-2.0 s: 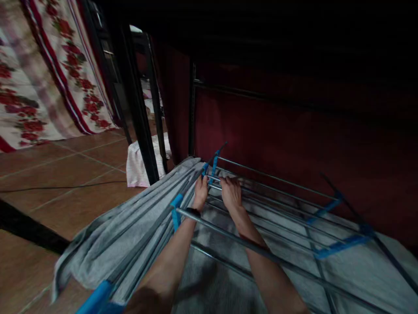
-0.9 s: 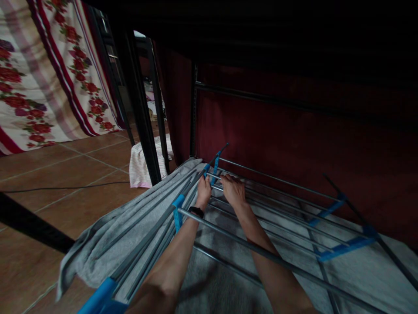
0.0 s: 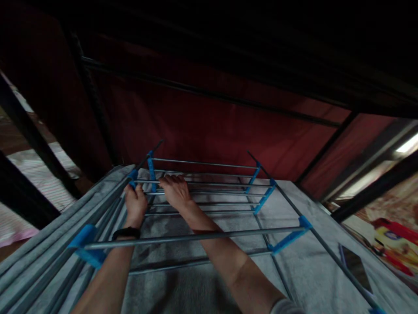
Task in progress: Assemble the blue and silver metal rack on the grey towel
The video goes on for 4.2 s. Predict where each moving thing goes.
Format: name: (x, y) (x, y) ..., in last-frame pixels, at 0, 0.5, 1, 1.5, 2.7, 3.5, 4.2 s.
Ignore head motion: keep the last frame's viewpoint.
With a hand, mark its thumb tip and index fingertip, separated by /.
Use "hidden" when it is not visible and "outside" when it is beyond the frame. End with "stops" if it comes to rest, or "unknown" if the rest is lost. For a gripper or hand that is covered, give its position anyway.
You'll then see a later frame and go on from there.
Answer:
blue and silver metal rack: (202, 218) (202, 216) (199, 213) (201, 212) (202, 209) (203, 211) (205, 211)
left hand: (140, 186)/(138, 184) (140, 187)/(136, 186) (141, 187)/(136, 185) (176, 253)/(179, 240) (264, 189)/(262, 189) (269, 185)/(267, 188) (269, 185)/(266, 189)
right hand: (162, 185)/(159, 184) (161, 186)/(160, 186) (166, 185)/(161, 180) (211, 286)/(199, 264) (271, 184)/(267, 187) (271, 185)/(267, 185) unknown

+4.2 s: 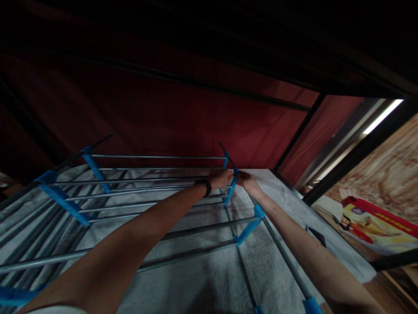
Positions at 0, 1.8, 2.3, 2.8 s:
blue and silver metal rack: (167, 211) (171, 222) (164, 213) (160, 216)
left hand: (232, 177)/(232, 182) (218, 187)/(224, 179) unknown

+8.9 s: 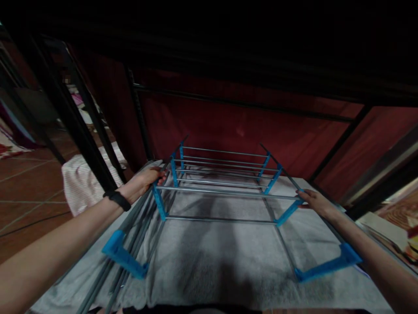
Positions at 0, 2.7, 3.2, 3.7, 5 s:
silver metal rod: hidden (115, 229) (157, 249) (215, 277) (220, 227)
left hand: (169, 176)/(166, 173) (100, 249)/(103, 252) unknown
right hand: (295, 192)/(296, 195) (225, 278)/(220, 274) (221, 254)/(217, 248) (261, 250)/(257, 251) (277, 216)/(278, 219)

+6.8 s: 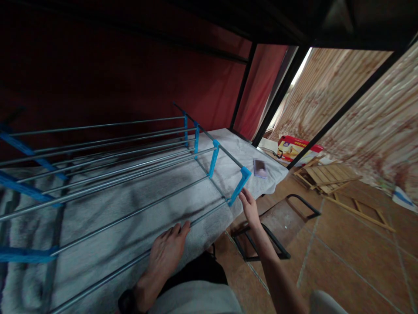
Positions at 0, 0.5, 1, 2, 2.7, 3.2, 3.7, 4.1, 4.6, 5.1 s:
blue and silver metal rack: (144, 176) (144, 177) (145, 177) (136, 189) (146, 185) (147, 184) (145, 186) stops
silver metal rod: (167, 240) (165, 247) (165, 247) (159, 256) (173, 247) stops
left hand: (178, 236)/(189, 224) (184, 236)/(191, 228) (186, 235)/(192, 228) (145, 291)/(154, 274) outside outside outside outside outside outside
right hand: (240, 194)/(239, 188) (234, 205)/(229, 202) (234, 207)/(229, 203) unknown

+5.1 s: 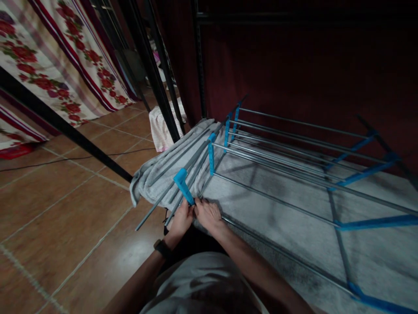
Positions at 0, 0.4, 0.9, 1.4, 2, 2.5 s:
right hand: (197, 208)/(196, 202) (196, 208)/(198, 202) (196, 207)/(199, 205) (198, 209)/(198, 208) (202, 211)/(199, 209) (201, 211)/(203, 209)

